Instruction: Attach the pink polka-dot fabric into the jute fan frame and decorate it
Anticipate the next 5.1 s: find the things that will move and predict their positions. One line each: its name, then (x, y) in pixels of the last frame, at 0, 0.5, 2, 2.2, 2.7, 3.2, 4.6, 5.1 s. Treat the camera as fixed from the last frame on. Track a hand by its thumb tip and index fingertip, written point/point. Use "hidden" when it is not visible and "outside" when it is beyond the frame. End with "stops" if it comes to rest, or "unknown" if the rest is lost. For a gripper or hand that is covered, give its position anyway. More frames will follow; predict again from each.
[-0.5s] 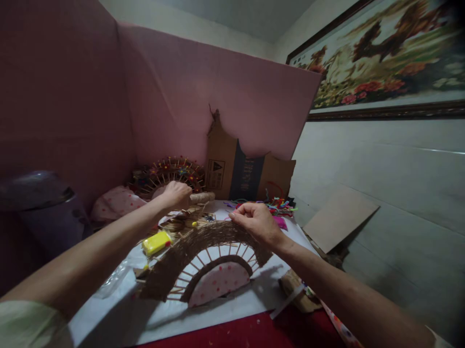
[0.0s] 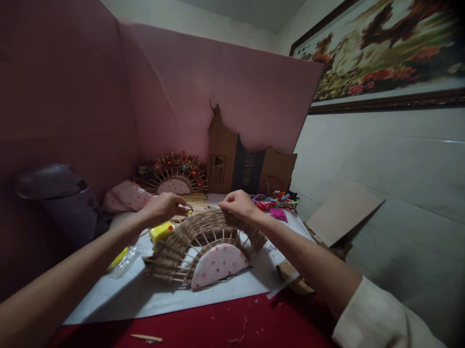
right hand: (222, 205)/(224, 211) (219, 207)/(229, 214) (259, 213)/(262, 216) (258, 212)/(263, 218) (259, 219)/(255, 219) (257, 220)/(253, 220) (256, 220)/(256, 224) (257, 220)/(252, 217)

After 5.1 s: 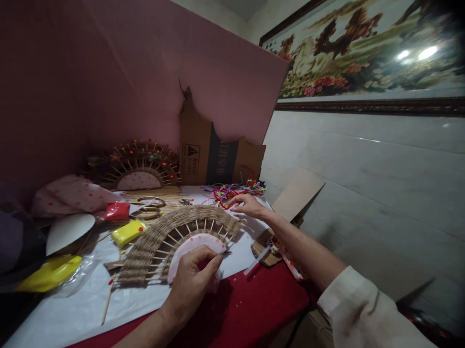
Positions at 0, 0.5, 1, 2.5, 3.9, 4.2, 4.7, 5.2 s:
clear bag of magenta clay: (214, 278) (214, 278) (213, 275) (187, 247) (189, 256) stops
left hand: (222, 256)/(221, 270) (221, 256)/(219, 271) (219, 255)/(222, 257) (199, 245)/(196, 241) (199, 242)/(197, 249) stops
right hand: (233, 208)/(228, 206) (233, 212)/(227, 210) (238, 202)/(228, 199) (208, 236)/(206, 234) (199, 256)/(197, 254) (198, 258)/(196, 260) (203, 245)/(203, 252) (200, 255)/(201, 260)

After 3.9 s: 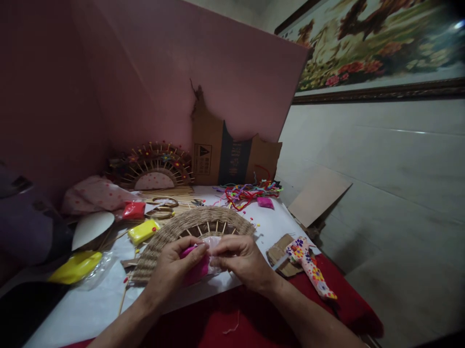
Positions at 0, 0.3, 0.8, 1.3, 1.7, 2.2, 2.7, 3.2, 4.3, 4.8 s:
clear bag of magenta clay: (199, 260) (198, 262) (199, 260) (199, 260) (197, 259) (197, 258) (199, 261) (206, 269) stops
small ball of magenta clay: hidden hidden hidden hidden (227, 230) (223, 236) (237, 223) (252, 197) (220, 197) (219, 198)
left hand: (209, 246)/(207, 253) (209, 246)/(207, 254) (209, 243)/(205, 252) (210, 245)/(207, 253) (203, 239)/(199, 247) (202, 239)/(198, 245) (206, 242)/(202, 250) (214, 253)/(211, 260) stops
right hand: (209, 262)/(207, 259) (209, 263)/(206, 264) (214, 250)/(213, 257) (211, 259)/(212, 265) (233, 222)/(226, 232) (225, 231)/(224, 230) (238, 218)/(233, 229) (253, 196)/(257, 192) (222, 199)/(219, 200) (221, 199)/(217, 200)

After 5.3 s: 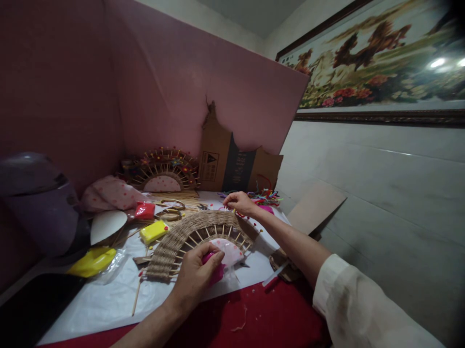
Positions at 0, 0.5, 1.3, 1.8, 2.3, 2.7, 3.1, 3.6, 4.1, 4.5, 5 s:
clear bag of magenta clay: (217, 270) (218, 270) (218, 270) (218, 270) (218, 270) (218, 271) (218, 271) (219, 271) (219, 271) (219, 270) (204, 254)
small ball of magenta clay: (225, 204) (226, 204) (226, 202) (224, 204) (222, 201) (236, 199) (236, 207) (236, 206) (234, 206) hidden hidden
left hand: (223, 252)/(220, 261) (223, 252)/(221, 261) (224, 253)/(221, 262) (222, 253)/(221, 262) (223, 253)/(221, 262) (224, 253)/(222, 262) (224, 253)/(222, 261) (223, 253)/(222, 262) (224, 253)/(222, 262) (225, 253)/(222, 261) (209, 234)/(205, 240)
right hand: (229, 205)/(223, 206) (230, 206)/(224, 206) (226, 204)/(224, 207) (224, 203)/(224, 207) (222, 203)/(223, 207) (233, 200)/(235, 206) (233, 209)/(238, 213) (232, 203)/(239, 214) (232, 206)/(236, 211) (236, 201)/(239, 208) (222, 239)/(221, 242)

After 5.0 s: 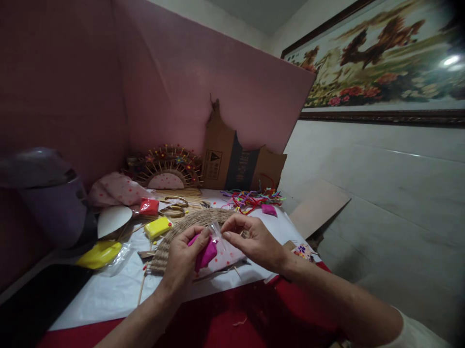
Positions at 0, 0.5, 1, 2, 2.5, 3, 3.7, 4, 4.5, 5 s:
clear bag of magenta clay: (207, 249) (209, 251) (212, 255) (213, 255) (213, 256) (211, 253) (212, 255) (212, 257) (214, 259) (218, 263)
small ball of magenta clay: hidden hidden hidden hidden (234, 230) (235, 233) (235, 229) (230, 221) (212, 195) (201, 194)
left hand: (212, 230)/(208, 236) (214, 232)/(211, 237) (219, 237)/(218, 243) (219, 237)/(216, 245) (220, 236)/(216, 245) (216, 235)/(213, 243) (218, 236)/(214, 243) (219, 238)/(215, 246) (220, 240)/(219, 250) (222, 247)/(223, 257)
right hand: (226, 235)/(224, 238) (226, 239)/(223, 237) (222, 251)/(220, 248) (225, 248)/(221, 251) (232, 229)/(234, 233) (236, 232)/(229, 230) (238, 228)/(235, 231) (229, 222)/(234, 223) (207, 192)/(211, 198) (201, 194)/(200, 196)

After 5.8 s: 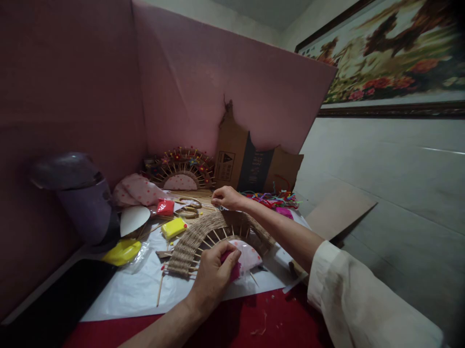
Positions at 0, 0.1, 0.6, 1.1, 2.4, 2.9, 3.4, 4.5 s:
clear bag of magenta clay: (235, 267) (235, 267) (236, 268) (235, 268) (234, 268) (235, 268) (233, 265) (223, 254)
left hand: (238, 252)/(240, 260) (238, 251)/(239, 260) (239, 252)/(239, 261) (238, 252)/(239, 262) (238, 251)/(239, 261) (239, 251)/(239, 261) (237, 248)/(238, 257) (228, 234)/(227, 244)
right hand: (213, 201)/(212, 205) (213, 203)/(213, 206) (213, 203)/(213, 208) (216, 204)/(211, 208) (223, 205)/(212, 203) (214, 205)/(212, 207) (217, 199)/(215, 199) (232, 249)/(229, 248)

